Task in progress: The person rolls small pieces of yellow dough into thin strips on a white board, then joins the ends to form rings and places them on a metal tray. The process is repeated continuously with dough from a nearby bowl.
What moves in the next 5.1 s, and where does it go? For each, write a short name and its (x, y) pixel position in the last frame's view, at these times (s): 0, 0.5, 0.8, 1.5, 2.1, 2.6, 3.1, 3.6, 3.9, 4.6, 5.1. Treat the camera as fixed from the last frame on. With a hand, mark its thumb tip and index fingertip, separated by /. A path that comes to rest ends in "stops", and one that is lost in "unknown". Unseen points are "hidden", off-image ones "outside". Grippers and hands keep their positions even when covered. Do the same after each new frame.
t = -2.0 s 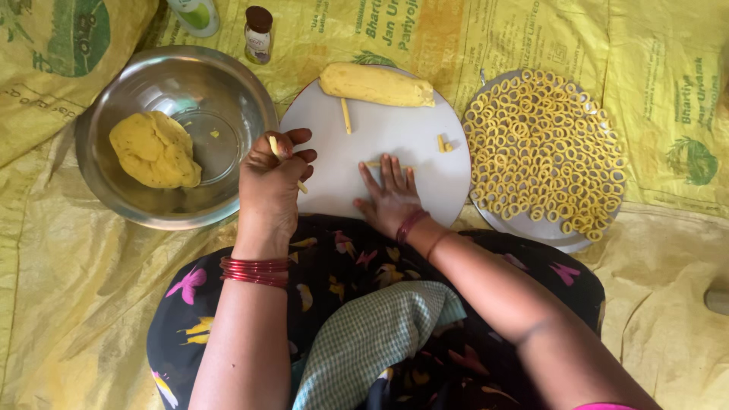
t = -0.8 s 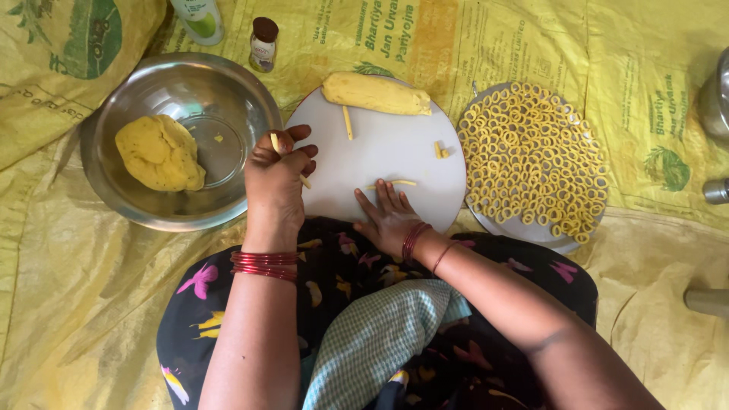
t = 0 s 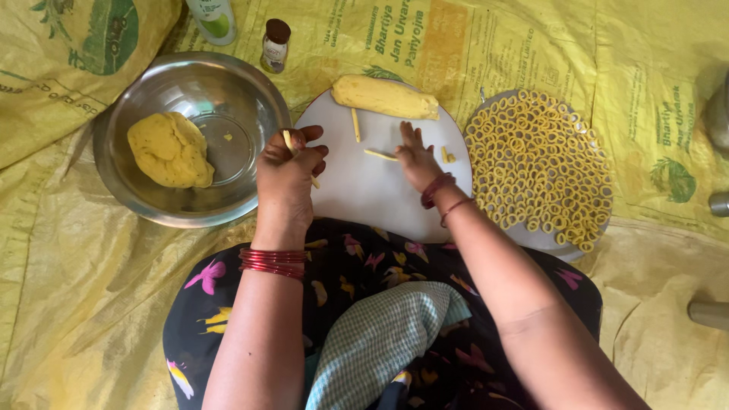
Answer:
thin yellow dough strip (ring piece): (386, 157) (385, 155) (388, 174) (388, 176) (388, 170) (390, 183) (382, 172) (390, 176) (386, 175) (384, 180) (385, 183)
right hand: (398, 149)/(404, 124) (363, 170)/(379, 134) (356, 213)/(371, 177) (351, 202)/(366, 166) (355, 185)/(370, 154) (362, 225)/(373, 190) (362, 181)/(374, 137) (359, 215)/(370, 174) (354, 207)/(368, 168) (366, 220)/(382, 182) (370, 224)/(383, 188)

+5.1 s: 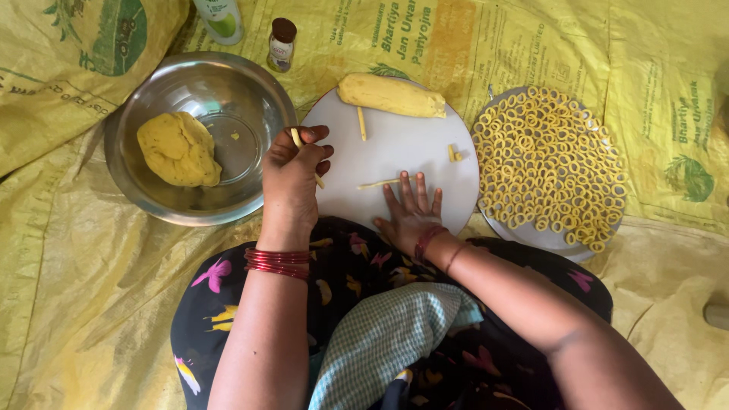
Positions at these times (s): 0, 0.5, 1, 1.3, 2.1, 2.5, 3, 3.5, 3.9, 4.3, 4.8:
thin yellow dough strip (ring piece): (390, 181) (387, 177) (391, 186) (396, 182) (403, 186) (401, 176) (402, 185) (401, 171) (402, 190) (400, 172) (406, 189)
right hand: (376, 223)/(388, 186) (374, 204)/(390, 167) (382, 211)/(397, 173) (406, 204)/(422, 163) (395, 222)/(414, 188) (398, 201)/(417, 169) (401, 221)/(420, 191) (403, 192)/(421, 160) (403, 222)/(421, 192) (401, 189)/(419, 158) (399, 226)/(418, 195)

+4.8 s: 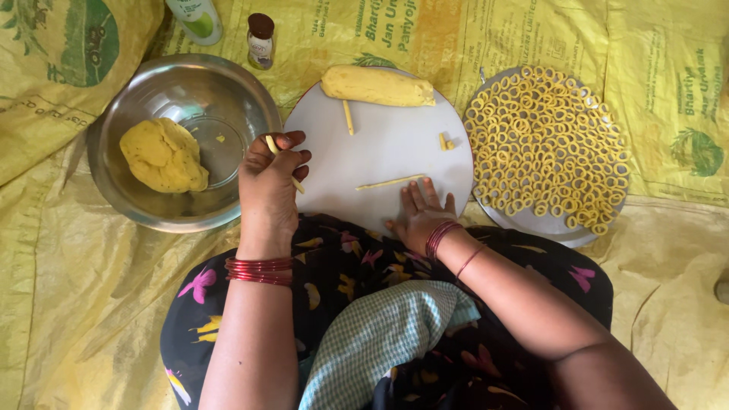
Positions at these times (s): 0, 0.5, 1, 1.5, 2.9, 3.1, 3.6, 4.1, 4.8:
thin yellow dough strip (ring piece): (392, 181) (386, 168) (390, 185) (383, 176) (380, 185) (378, 178) (376, 183) (384, 187) (372, 184)
yellow dough strip: (284, 163) (285, 162) (284, 163) (284, 165) (284, 163) (283, 162) (282, 164) (289, 165) (344, 181)
left hand: (297, 154)/(287, 146) (298, 152)/(287, 145) (298, 153)/(287, 145) (297, 153)/(287, 145) (297, 153)/(288, 146) (297, 154)/(287, 146) (296, 153)/(285, 146) (305, 153)/(295, 145) (366, 191)/(355, 180)
right hand: (386, 220)/(406, 186) (382, 189)/(401, 153) (382, 224)/(399, 187) (375, 207)/(393, 169) (372, 214)/(387, 176) (368, 201)/(383, 163) (365, 218)/(379, 178) (393, 199)/(394, 167) (387, 190)/(387, 189)

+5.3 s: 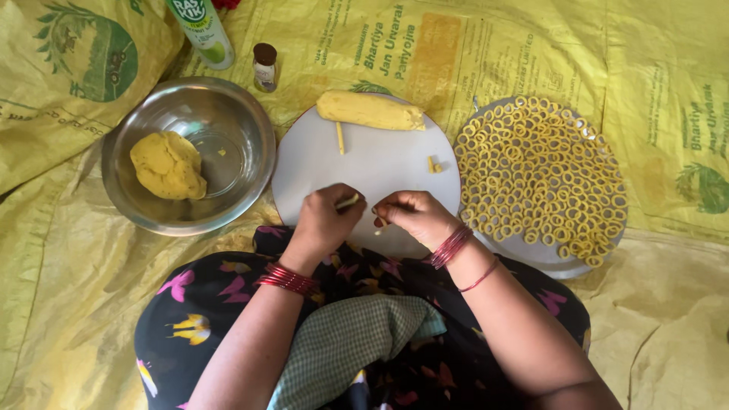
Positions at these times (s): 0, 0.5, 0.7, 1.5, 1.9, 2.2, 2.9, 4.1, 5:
thin yellow dough strip (ring piece): (377, 216) (387, 197) (389, 192) (388, 200) (383, 203) (379, 211) (371, 206) (384, 208) (463, 165)
yellow dough strip: (346, 203) (340, 206) (349, 211) (352, 214) (350, 221) (348, 223) (341, 237) (344, 233) (337, 231)
left hand: (362, 205)/(356, 198) (358, 200)/(357, 207) (365, 202)/(367, 206) (371, 208)/(377, 205) (373, 215)/(380, 209) (373, 217)/(377, 213) (368, 215)/(375, 207) (363, 202)/(376, 204) (356, 194)/(363, 184)
right hand: (382, 211)/(376, 213) (401, 190)/(392, 180) (414, 180)/(412, 169) (398, 198)/(394, 184) (394, 197)/(389, 189) (389, 203)/(381, 197) (396, 210)/(386, 176) (407, 199)/(388, 188) (539, 144)/(484, 130)

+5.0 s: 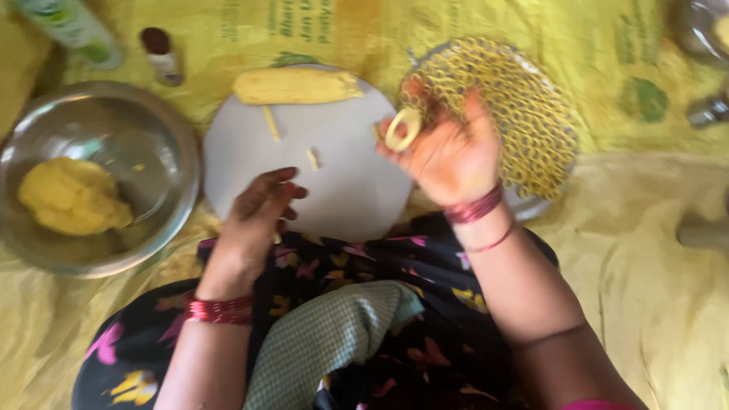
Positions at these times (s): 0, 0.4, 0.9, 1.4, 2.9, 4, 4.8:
thin yellow dough strip (ring piece): (402, 129) (583, 147) (599, 254) (664, 262) (406, 174) (346, 194) (335, 199)
yellow dough strip: (277, 233) (273, 232) (300, 242) (302, 244) (297, 221) hidden (279, 190)
left hand: (288, 188)/(296, 173) (287, 188)/(291, 176) (307, 226)/(309, 203) (318, 217)/(313, 190) (342, 241)/(332, 225) (320, 196)/(318, 186) (323, 194)/(329, 192)
right hand: (476, 91)/(413, 87) (711, 152)/(624, 129) outside/(668, 209) outside (409, 145)/(402, 150) (358, 197)/(343, 173) (346, 199)/(338, 184)

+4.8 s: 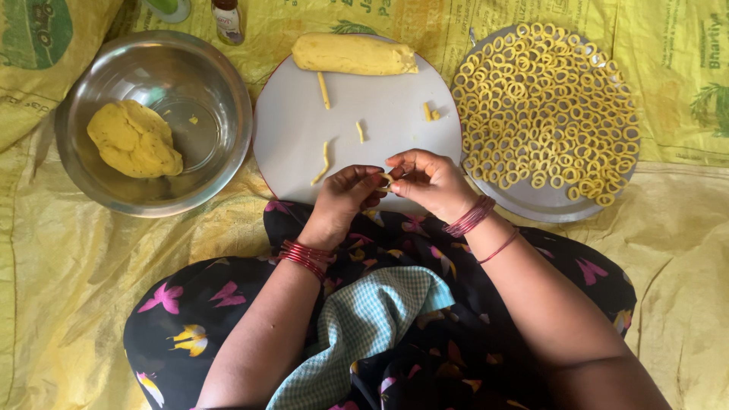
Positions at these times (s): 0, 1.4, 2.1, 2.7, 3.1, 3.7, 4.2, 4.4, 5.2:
tiny yellow dough bit: hidden hidden (410, 141) (408, 121) stops
left hand: (375, 176)/(379, 174) (382, 188)/(388, 190) (366, 175)/(371, 174) (367, 178)/(376, 179) (366, 179)/(371, 176) (371, 183)/(378, 185) (368, 176)/(374, 178) stops
right hand: (397, 184)/(390, 167) (392, 191)/(388, 182) (414, 158)/(414, 143) (382, 185)/(382, 171) (387, 182)/(386, 170) (388, 186)/(382, 179) (388, 185)/(385, 165) (393, 179)/(389, 169) (395, 179)/(386, 164)

